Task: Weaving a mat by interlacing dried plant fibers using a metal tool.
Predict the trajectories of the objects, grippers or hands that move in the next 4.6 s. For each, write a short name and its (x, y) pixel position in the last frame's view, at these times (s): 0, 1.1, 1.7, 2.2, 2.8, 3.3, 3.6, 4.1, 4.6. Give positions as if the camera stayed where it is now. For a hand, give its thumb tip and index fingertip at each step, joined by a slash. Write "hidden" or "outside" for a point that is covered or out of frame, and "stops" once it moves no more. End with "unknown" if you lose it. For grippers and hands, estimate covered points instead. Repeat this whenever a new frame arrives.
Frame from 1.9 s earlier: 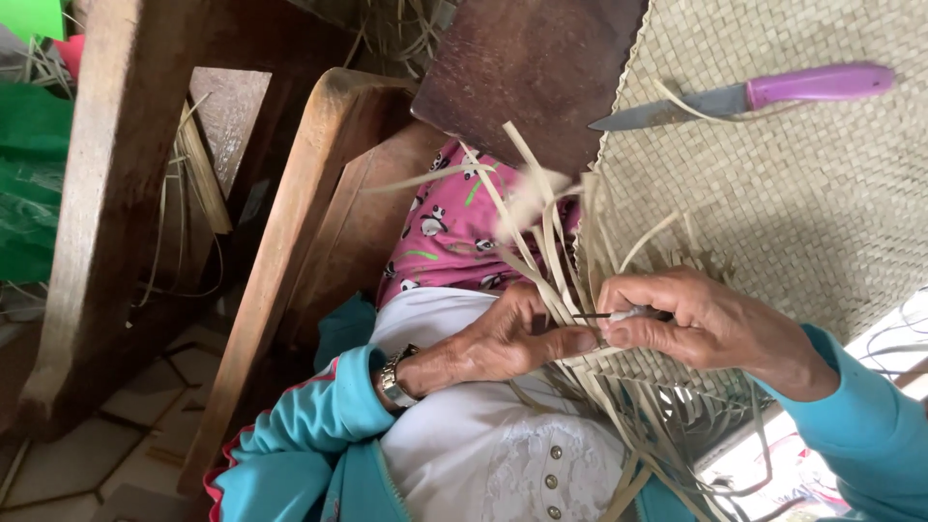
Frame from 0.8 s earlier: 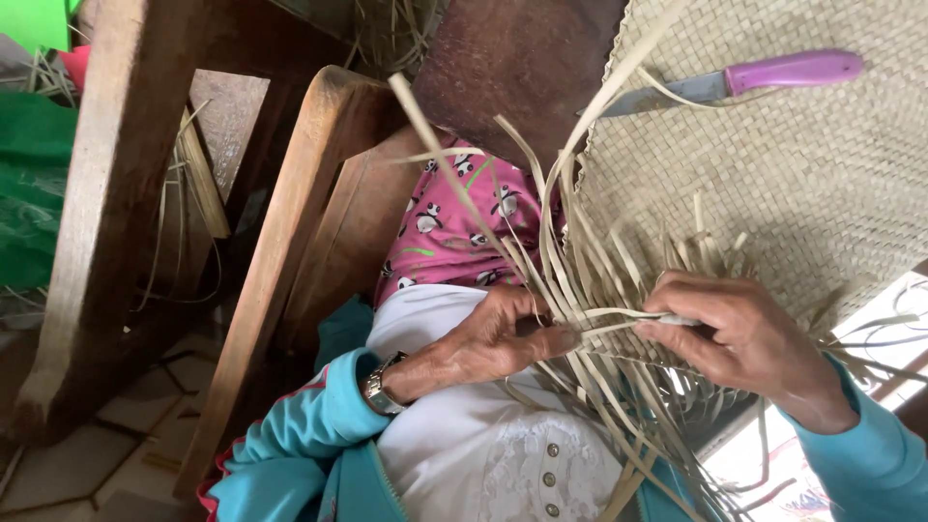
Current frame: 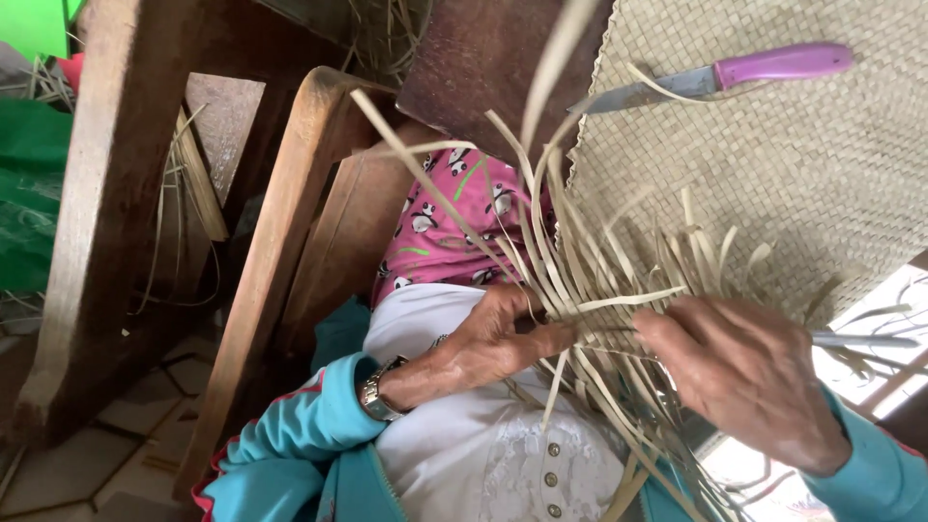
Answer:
thin metal weaving tool: (768, 338) (742, 286) (714, 277) (757, 301) (728, 290) (732, 290) (742, 306) (719, 284) (699, 282)
left hand: (583, 334)/(595, 331) (568, 315)/(585, 314) (566, 310)/(585, 313) (573, 314)/(584, 317) (576, 316)/(556, 339) (564, 319)/(546, 347) (579, 322)/(518, 346) (580, 320)/(529, 340) (543, 333)/(537, 319)
right hand: (648, 334)/(649, 319) (626, 301)/(610, 296) (625, 300)/(601, 301) (625, 316)/(608, 303) (611, 317)/(595, 305) (606, 316)/(588, 317) (639, 316)/(622, 304) (613, 307)/(607, 304) (606, 305)/(587, 297)

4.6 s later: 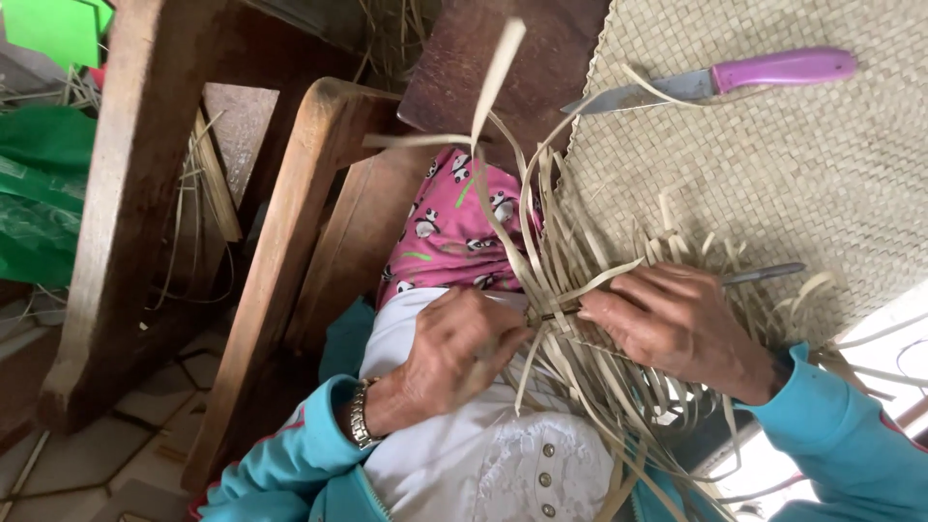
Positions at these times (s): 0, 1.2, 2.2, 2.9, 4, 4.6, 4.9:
thin metal weaving tool: (682, 289) (672, 300) (673, 300) (696, 303) (733, 334) (757, 327) (795, 328)
left hand: (522, 332)/(516, 318) (553, 324)/(552, 322) (556, 323)/(553, 319) (541, 293)/(534, 305) (569, 308)/(570, 314) (563, 310)/(535, 335) (561, 307)/(539, 333)
right hand: (587, 307)/(570, 298) (596, 304)/(591, 310) (594, 303)/(581, 306) (628, 303)/(595, 288) (651, 306)/(588, 309) (708, 292)/(642, 285) (738, 295)/(717, 278)

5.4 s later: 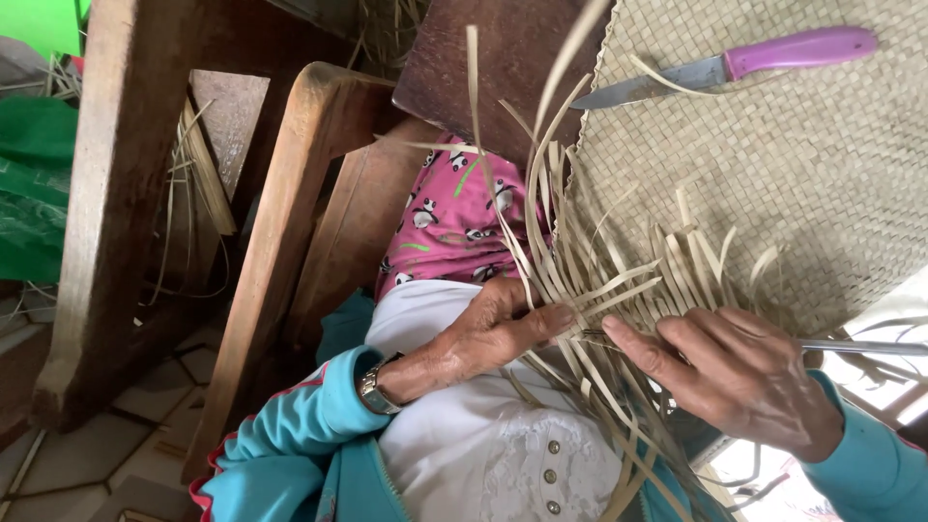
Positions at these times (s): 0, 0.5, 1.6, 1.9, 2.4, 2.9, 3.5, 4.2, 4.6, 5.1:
woven straw mat with loose fiber ends: (728, 186) (729, 185) (795, 218) (831, 223) (746, 206) (708, 199) (694, 197) (696, 214) stops
thin metal weaving tool: (790, 344) (770, 355) (723, 339) (735, 360) (672, 316) (677, 312) (673, 330) (623, 324) (592, 298) (576, 297)
left hand: (572, 311)/(538, 348) (568, 309)/(543, 341) (598, 349)/(600, 359) (611, 348)/(606, 340) (532, 322)/(551, 332) (533, 330)/(542, 341) (529, 321)/(537, 330) (542, 343)/(545, 342) (526, 330)/(541, 343) (560, 344)/(551, 351)
right hand: (668, 327)/(613, 321) (628, 334)/(593, 314) (642, 340)/(604, 340) (622, 332)/(587, 332) (604, 318)/(577, 317) (613, 322)/(575, 322) (573, 328)/(561, 315) (557, 330)/(527, 313) (522, 307)/(522, 308) (512, 311)/(528, 319)

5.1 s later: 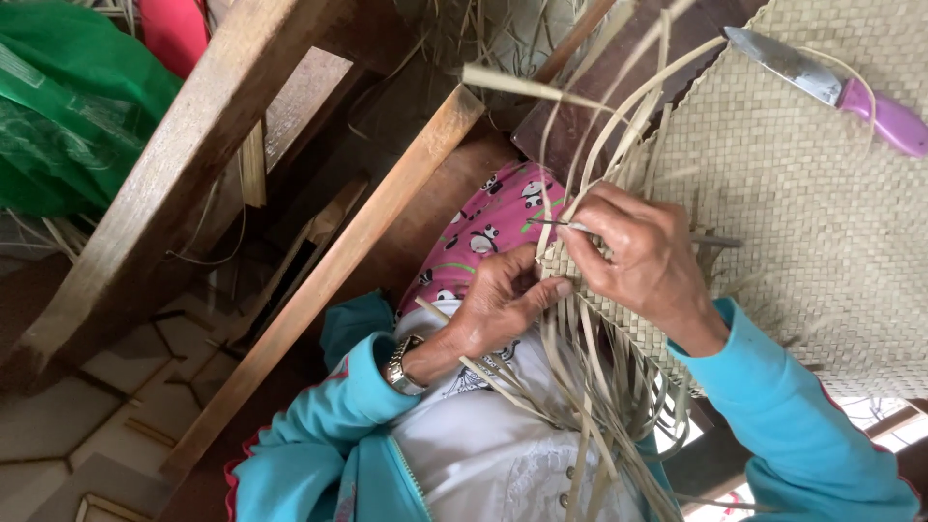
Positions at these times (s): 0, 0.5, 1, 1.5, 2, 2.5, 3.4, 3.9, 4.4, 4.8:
woven straw mat with loose fiber ends: (790, 203) (789, 203) (790, 205) (794, 204) (801, 203) (810, 225) (790, 213) stops
thin metal weaving tool: (635, 232) (633, 218) (637, 216) (639, 216) (738, 240) (659, 257) (624, 235) (639, 256) (656, 283) (631, 307)
left hand: (567, 283)/(553, 287) (566, 278)/(552, 290) (554, 268)/(563, 281) (552, 267)/(550, 294) (546, 256)/(532, 283) (547, 270)/(551, 284) (539, 255)/(541, 280) (540, 258)/(551, 274) (542, 258)/(556, 264) (541, 259)/(554, 262)
right hand: (561, 220)/(572, 235) (562, 205)/(573, 224) (571, 200)/(583, 213) (571, 197)/(582, 206) (666, 211)/(666, 204) (588, 242)/(579, 219) (551, 222)/(545, 219) (558, 259)/(552, 257) (568, 295)/(554, 288) (573, 299)/(577, 272)

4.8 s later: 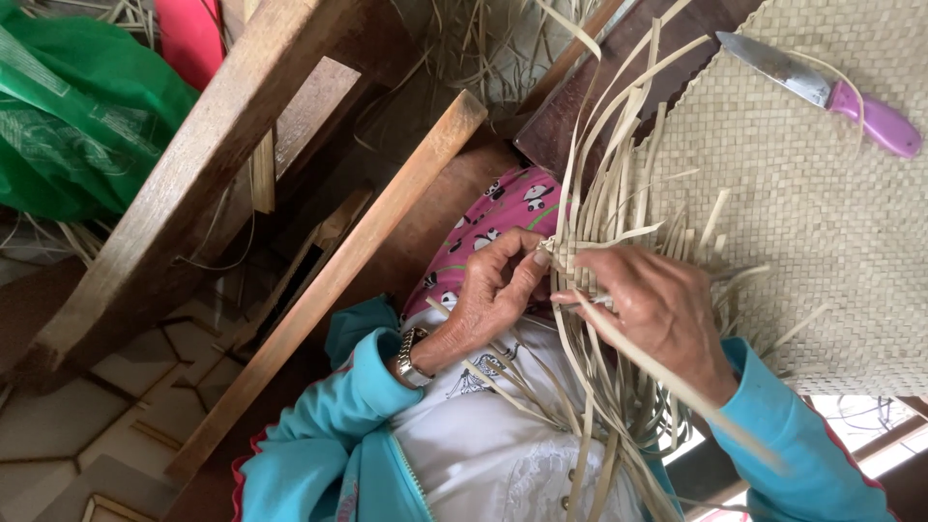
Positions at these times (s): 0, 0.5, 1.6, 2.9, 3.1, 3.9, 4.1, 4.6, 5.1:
thin metal weaving tool: (631, 297) (641, 273) (690, 276) (714, 282) (718, 285) (719, 288) (717, 286) (753, 302) (728, 284)
left hand: (543, 253)/(556, 257) (544, 252)/(557, 256) (542, 250)/(555, 255) (554, 251)/(541, 268) (553, 252)/(545, 265) (558, 252)/(566, 242) (560, 251)/(567, 241) (570, 255)/(576, 249) (569, 254)/(579, 247)
right hand: (574, 291)/(578, 265) (597, 278)/(594, 260) (615, 248)/(602, 248) (654, 258)/(631, 242) (668, 258)/(628, 241) (642, 257)/(624, 248) (641, 259)/(618, 247) (673, 280)/(657, 264) (659, 261)/(647, 266)

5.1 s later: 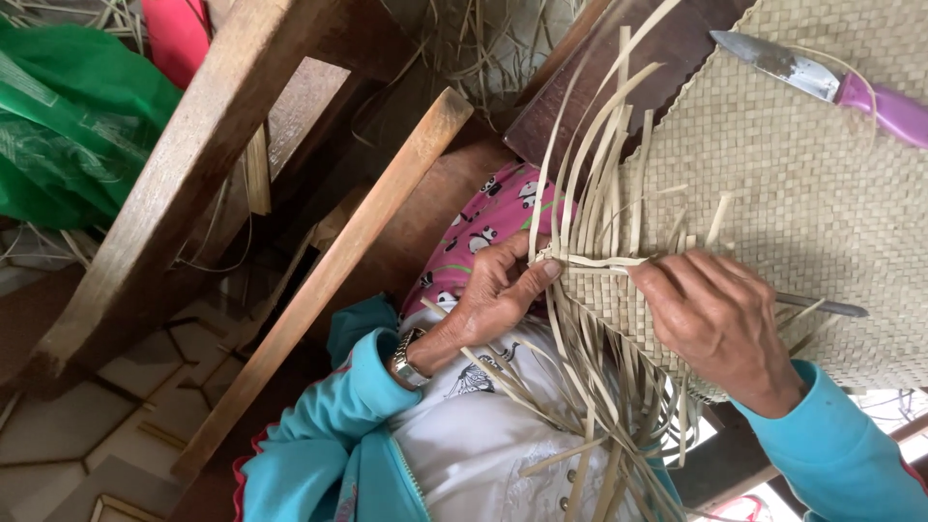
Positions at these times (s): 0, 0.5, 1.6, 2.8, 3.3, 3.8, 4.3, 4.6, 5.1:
woven straw mat with loose fiber ends: (786, 196) (784, 194) (778, 188) (778, 187) (783, 185) (908, 148) outside outside outside
thin metal weaving tool: (725, 289) (722, 290) (708, 272) (700, 271) (704, 271) (741, 342) (752, 305) (805, 306) (795, 284)
left hand: (558, 263)/(568, 254) (558, 261)/(561, 267) (565, 246)/(562, 265) (560, 238)/(555, 264) (517, 224)/(529, 222) (615, 257)/(621, 239) (767, 270)/(763, 268) (782, 269)/(799, 275) (766, 254)/(795, 251)
right hand: (652, 264)/(639, 271) (640, 263)/(648, 281) (629, 260)/(633, 263) (635, 258)/(627, 262) (641, 259)/(635, 259) (672, 350)/(710, 291) (704, 292)/(726, 281) (746, 291)/(752, 310) (753, 280)/(752, 294)

